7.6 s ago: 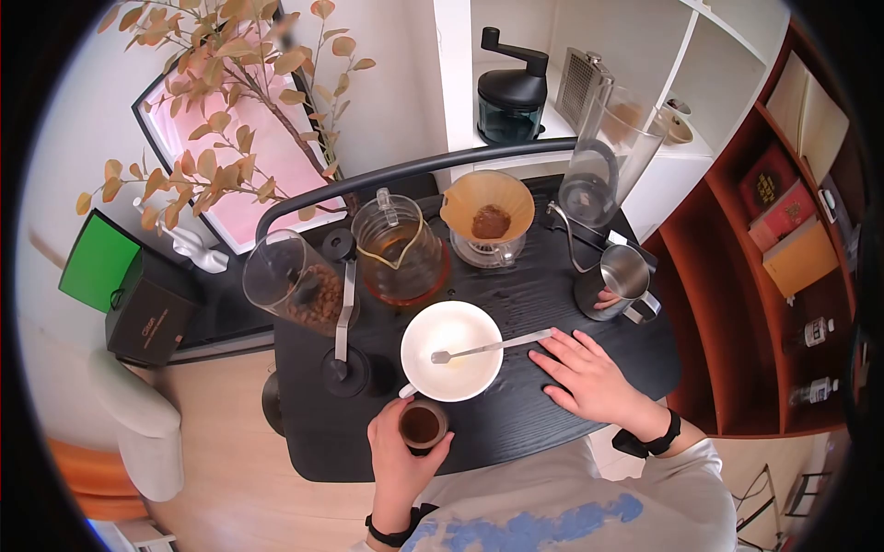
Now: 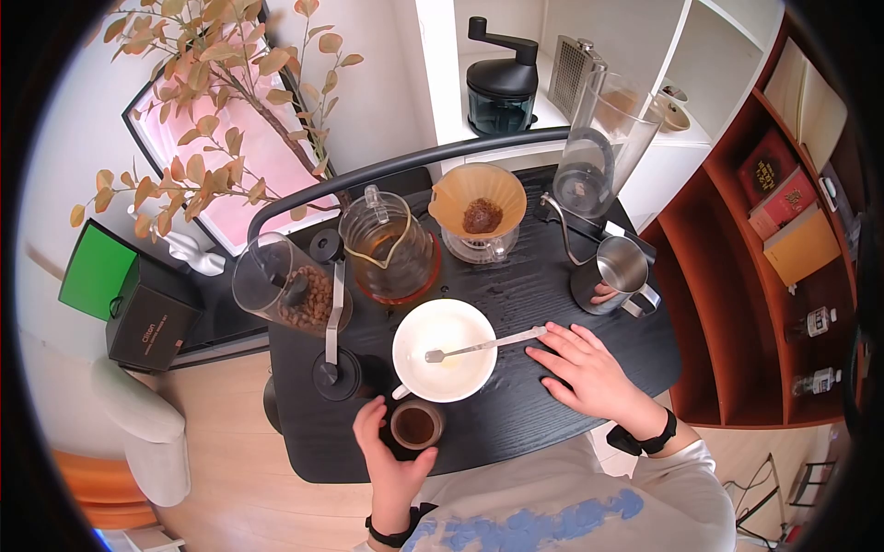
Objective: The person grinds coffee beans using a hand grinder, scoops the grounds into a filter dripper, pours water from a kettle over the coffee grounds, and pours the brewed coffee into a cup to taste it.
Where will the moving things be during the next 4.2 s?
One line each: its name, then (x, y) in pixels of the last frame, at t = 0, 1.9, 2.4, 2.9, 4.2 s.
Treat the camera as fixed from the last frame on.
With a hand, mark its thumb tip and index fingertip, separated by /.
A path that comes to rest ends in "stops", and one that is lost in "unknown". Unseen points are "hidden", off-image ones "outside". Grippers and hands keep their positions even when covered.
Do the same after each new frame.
left hand: (438, 442)/(384, 406) (345, 455)/(358, 442) (356, 447)/(356, 440) (359, 446)/(358, 441) (378, 441)/(366, 431)

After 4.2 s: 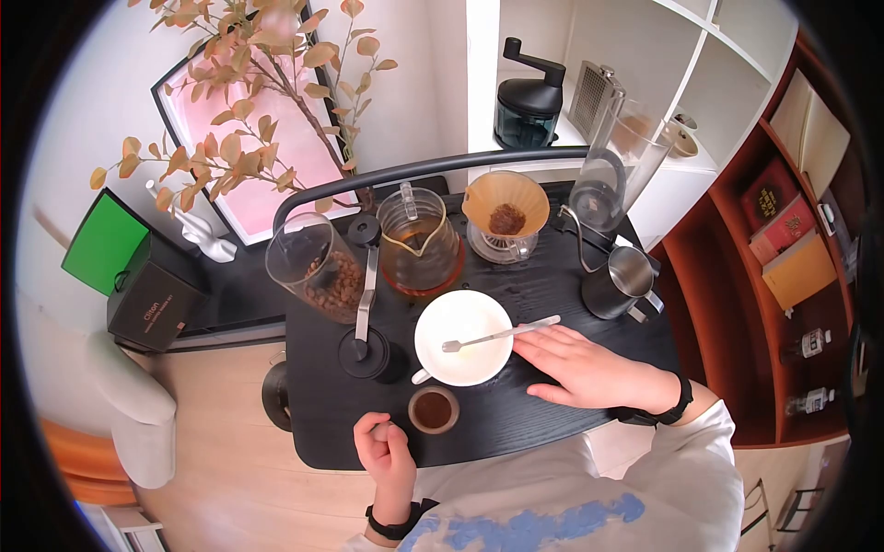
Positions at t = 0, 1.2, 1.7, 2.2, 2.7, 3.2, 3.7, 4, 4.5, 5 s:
glass dripper with paper filter: (504, 217) (520, 190) (439, 156) (412, 177) (404, 186) stops
small glass drip dish: hidden (486, 251) (486, 251) (486, 251) (486, 251) (486, 251) (494, 240) (492, 239) (497, 245) (471, 303)
left hand: (392, 426)/(381, 415) (400, 424)/(392, 414) stops
right hand: (534, 390)/(514, 342) (538, 222)/(529, 236) (484, 175)/(476, 197) (450, 191)/(447, 213) (437, 196)/(439, 224) (494, 205)/(494, 196) (517, 265)/(480, 209) (513, 270)/(476, 206) (525, 279)/(476, 205) (517, 315)/(440, 274)

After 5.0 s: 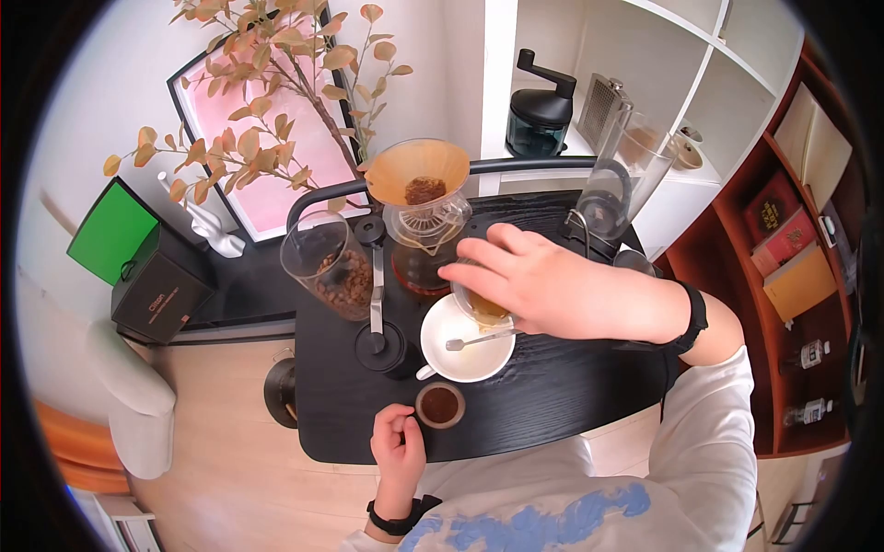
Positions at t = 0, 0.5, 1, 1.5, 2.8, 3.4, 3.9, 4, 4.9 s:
glass dripper with paper filter: (423, 189) (423, 189) (423, 189) (423, 189) (447, 158) (518, 219) stops
small glass drip dish: (485, 297) (461, 288) (501, 272) (515, 248) (507, 253) (507, 253) (507, 253) (507, 253) hidden
left hand: (410, 417)/(406, 409) (409, 418)/(405, 409) (409, 418)/(405, 409) (411, 417)/(407, 409) (411, 418)/(408, 410) (410, 418)/(407, 410) (410, 417)/(407, 409) (410, 417)/(407, 409) (463, 421)/(429, 384)
right hand: (525, 314)/(454, 272) (486, 309)/(425, 307) (532, 303)/(480, 233) (525, 279)/(502, 214) (486, 190)/(485, 204) (530, 246)/(536, 257) (528, 253)/(530, 264) (528, 255)/(530, 264) (581, 353)/(576, 346)

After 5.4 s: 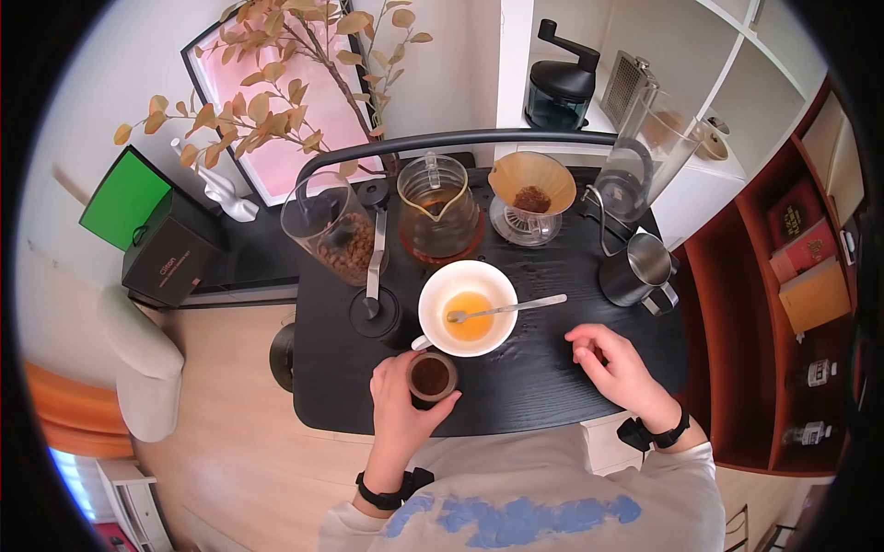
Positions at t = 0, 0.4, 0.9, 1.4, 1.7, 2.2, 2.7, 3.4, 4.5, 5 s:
small cup of coffee grounds: (431, 378) (464, 377) (480, 376) stops
white coffee cup: (467, 308) (467, 308) (467, 308) (471, 309) (470, 308) (470, 308) (469, 308) (457, 302) (214, 375) (252, 375)
long metal spoon: (507, 308) (507, 307) (517, 282) (533, 292) (545, 275) (540, 276) (545, 271) (553, 261) (542, 281) (544, 280)
left hand: (455, 396)/(422, 353) (460, 401)/(440, 360) (426, 381)/(411, 344) (436, 351)/(435, 346) (432, 344)/(439, 355) (389, 312)/(366, 288) (433, 344)/(423, 340) (411, 334)/(431, 341) (209, 395)/(219, 396) (240, 374)/(249, 380)
right hand: (577, 352)/(570, 339) (542, 316)/(530, 287) (553, 272)/(540, 280) (570, 295)/(563, 292) (592, 242)/(570, 262) (585, 240)/(565, 263) (594, 239)/(570, 260) (607, 226)/(586, 250) (586, 234)/(575, 258) (580, 235)/(574, 256)

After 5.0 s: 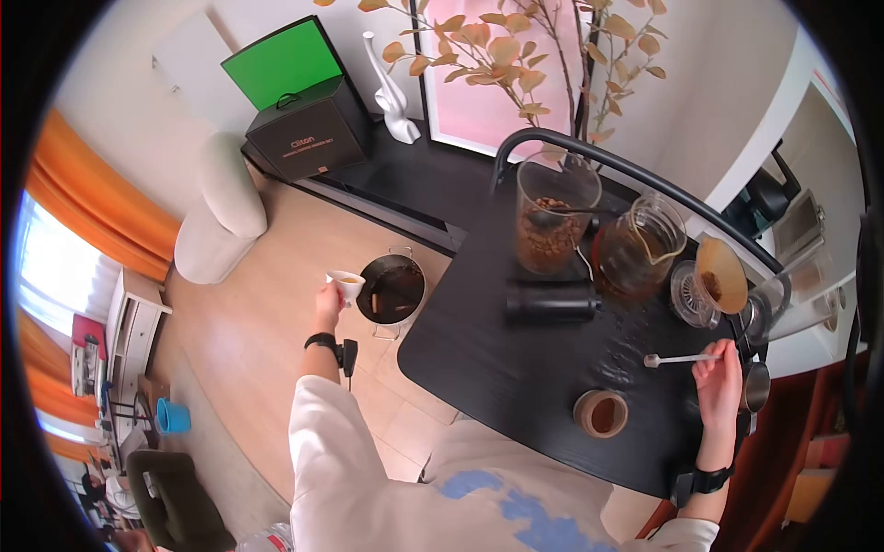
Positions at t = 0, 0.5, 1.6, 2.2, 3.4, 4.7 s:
white coffee cup: (345, 286) (365, 280) (340, 256) (640, 338) (658, 356) (654, 357)
long metal spoon: (682, 359) (690, 361) (682, 365) (699, 366) hidden (689, 367)
left hand: (333, 278)/(338, 288) (358, 269)/(362, 282) (306, 280)/(306, 299) (577, 320)/(554, 339) (604, 340)/(599, 359) (564, 327)/(565, 277)
right hand: (731, 340)/(719, 354) (733, 340)/(721, 355) (736, 343)/(721, 360) (750, 347)/(733, 362) unknown

